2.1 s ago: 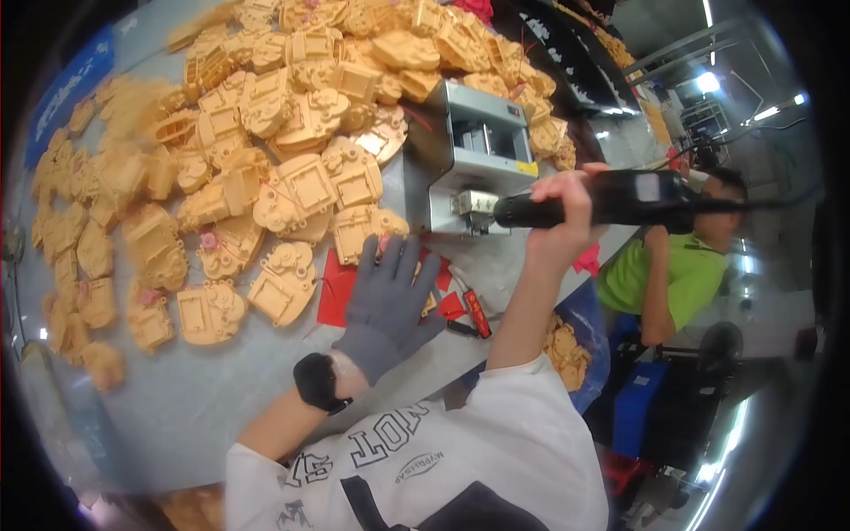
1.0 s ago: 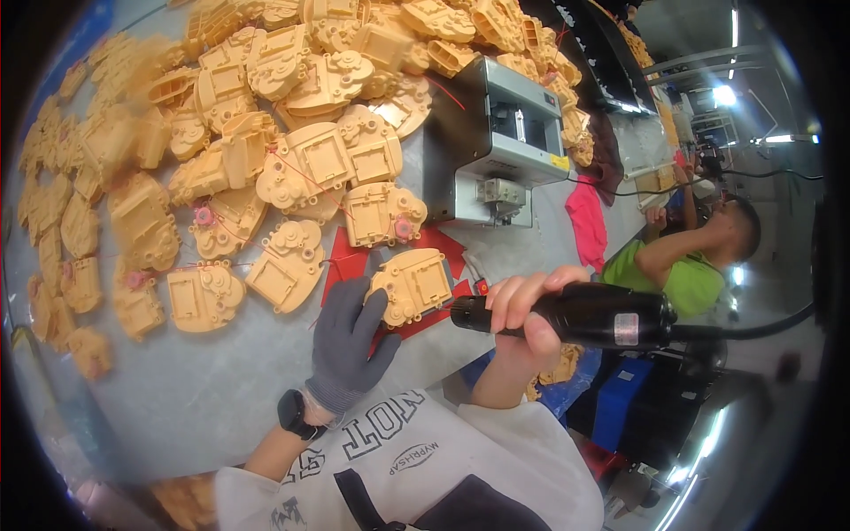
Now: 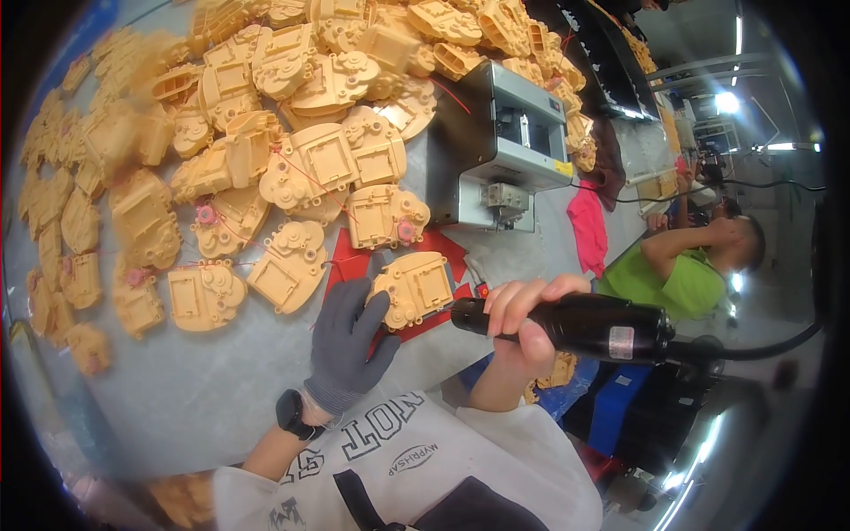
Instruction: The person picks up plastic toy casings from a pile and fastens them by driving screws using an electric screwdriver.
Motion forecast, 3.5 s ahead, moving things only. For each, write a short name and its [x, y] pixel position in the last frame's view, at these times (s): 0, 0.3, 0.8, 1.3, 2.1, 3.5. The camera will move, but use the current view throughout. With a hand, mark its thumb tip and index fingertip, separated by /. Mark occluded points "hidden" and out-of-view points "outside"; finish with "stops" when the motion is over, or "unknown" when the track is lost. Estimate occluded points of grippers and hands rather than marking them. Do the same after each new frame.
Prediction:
black electric screwdriver: [568, 325] [565, 324] [556, 326] [637, 268] [532, 381] [607, 242]
right hand: [524, 330]/[555, 290] [513, 327]/[546, 288] [487, 323]/[530, 287] [630, 243]/[653, 216] [460, 398]/[504, 358] [580, 228]/[599, 200]

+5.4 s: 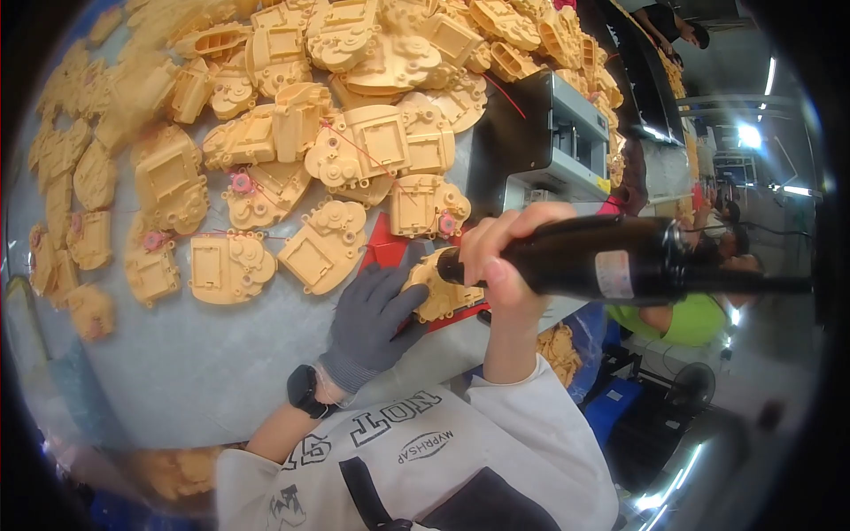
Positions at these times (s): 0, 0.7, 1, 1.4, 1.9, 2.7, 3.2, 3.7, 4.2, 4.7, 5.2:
black electric screwdriver: [564, 259] [614, 335] [605, 333] [596, 312] [591, 321] [577, 327] [576, 325] [652, 290] [625, 318] [599, 330] [591, 327]
tan plastic toy casing: [438, 285] [451, 281] [423, 315] [148, 465] hidden hidden hidden hidden hidden hidden hidden
tan plastic toy casing: [90, 312] [90, 312] [90, 312] [90, 312] [92, 299] [440, 286] [453, 284] [462, 280] [449, 283] stops
left hand: [420, 324]/[421, 289] [434, 296]/[414, 247] [388, 333]/[397, 301] [163, 472]/[145, 468] [101, 292]/[74, 283] [422, 293]/[415, 259] [415, 276]/[415, 242] [461, 289]/[459, 235] [423, 321]/[427, 276] unknown
right hand: [479, 264]/[523, 221] [628, 336]/[643, 302] [626, 330]/[637, 305] [614, 304]/[618, 287] [597, 313]/[609, 286] [580, 318]/[592, 294] [580, 317]/[592, 292] [650, 265]/[664, 246] [602, 304]/[631, 269] [563, 328]/[597, 293] [539, 318]/[577, 295]

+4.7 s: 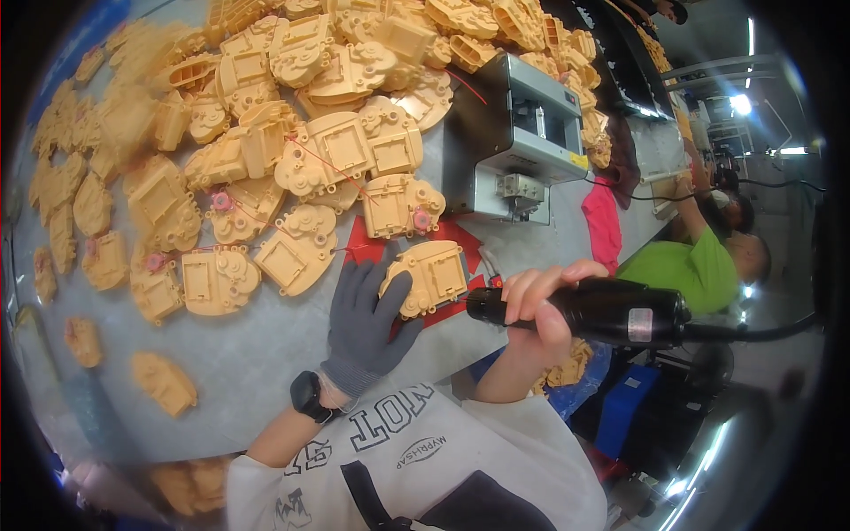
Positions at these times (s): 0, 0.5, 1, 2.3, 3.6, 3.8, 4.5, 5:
black electric screwdriver: [584, 311] [574, 308] [610, 273] [535, 358] [576, 295] [558, 281] [540, 247] [598, 327]
right hand: [543, 311]/[577, 271] [516, 303]/[556, 275] [588, 258]/[613, 227] [445, 345]/[493, 310] [524, 299]/[570, 241] [496, 278]/[539, 220] [455, 238]/[499, 204] [634, 328]/[643, 297]

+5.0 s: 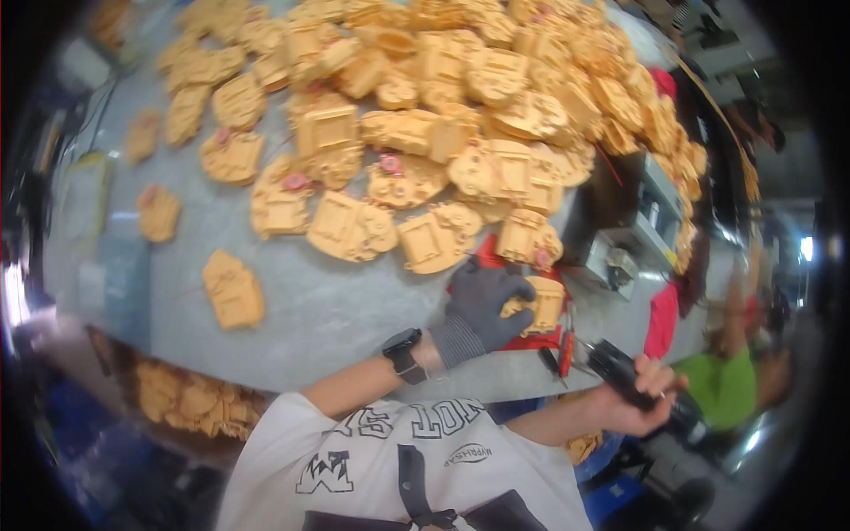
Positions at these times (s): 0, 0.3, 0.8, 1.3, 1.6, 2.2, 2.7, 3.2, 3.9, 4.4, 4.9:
black electric screwdriver: [644, 390] [656, 387] [645, 381] [642, 396] [643, 387] [641, 390] [657, 375] [695, 295] [692, 290] [670, 377] [649, 371]
tan plastic toy casing: [534, 305] [177, 327] hidden hidden hidden hidden hidden hidden hidden hidden hidden
tan plastic toy casing: [232, 289] [232, 289] [240, 266] [506, 287] [527, 292] [557, 295] [556, 299] [557, 293] [549, 303] [549, 302] [542, 300]
left hand: [521, 320]/[521, 298] [180, 353]/[170, 344] [270, 288]/[230, 260] [496, 302]/[491, 255] [551, 330]/[565, 303] [540, 325]/[574, 274] [529, 322]/[550, 273] [537, 292]/[550, 259] [533, 292]/[534, 270] [515, 303]/[532, 275] [492, 322]/[514, 293]
right hand: [671, 398]/[686, 375] [682, 394]/[690, 377] [666, 378]/[674, 360] [659, 390]/[670, 377] [657, 382]/[668, 368] [652, 386]/[665, 371] [672, 370]/[685, 353] [681, 265]/[696, 267] [682, 261]/[696, 260] [663, 364]/[689, 343] [626, 363]/[658, 340]

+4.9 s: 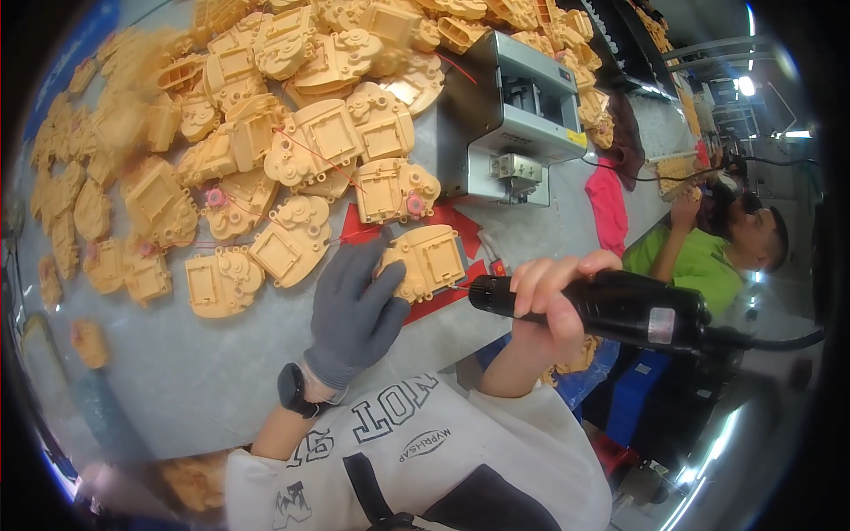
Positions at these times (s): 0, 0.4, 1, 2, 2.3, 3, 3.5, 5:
black electric screwdriver: [591, 304] [585, 295] [571, 314] [605, 299] [549, 358] [529, 347] [570, 259] [530, 247]
right hand: [554, 304]/[591, 260] [543, 298]/[576, 251] [498, 301]/[547, 273] [579, 298]/[621, 248] [468, 360]/[527, 316] [435, 339]/[485, 307] [572, 259]/[580, 216] [489, 270]/[518, 199]

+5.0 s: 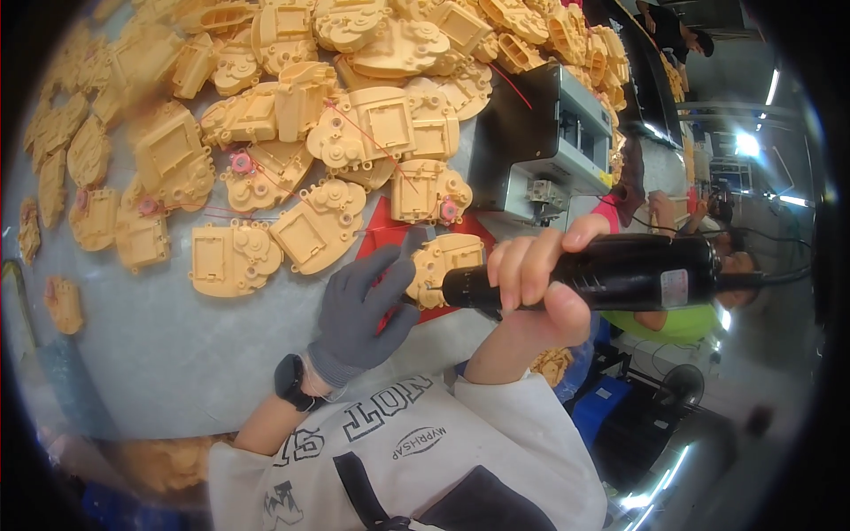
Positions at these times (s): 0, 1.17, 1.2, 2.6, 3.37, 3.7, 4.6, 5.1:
black electric screwdriver: [584, 276] [573, 290] [574, 290] [587, 260] [601, 284] [561, 485] [603, 369] [539, 459]
tan plastic toy casing: [445, 267] [444, 268] [444, 268] [442, 270] [453, 271] [395, 282] hidden hidden
tan plastic toy casing: [235, 258] [235, 258] [235, 258] [235, 258] [235, 258] [235, 258] [252, 271] [430, 280]
left hand: [406, 306]/[412, 271] [400, 306]/[405, 293] [400, 306]/[405, 294] [406, 303]/[411, 278] [419, 296]/[417, 245] [379, 294]/[365, 232] [252, 289]/[229, 231] [407, 269]/[379, 211]
right hand: [547, 291]/[578, 232] [566, 309]/[579, 248] [566, 309]/[579, 248] [527, 241]/[566, 207] [605, 263]/[626, 235] [637, 419]/[660, 402] [596, 388]/[617, 356] [632, 518]/[637, 502]

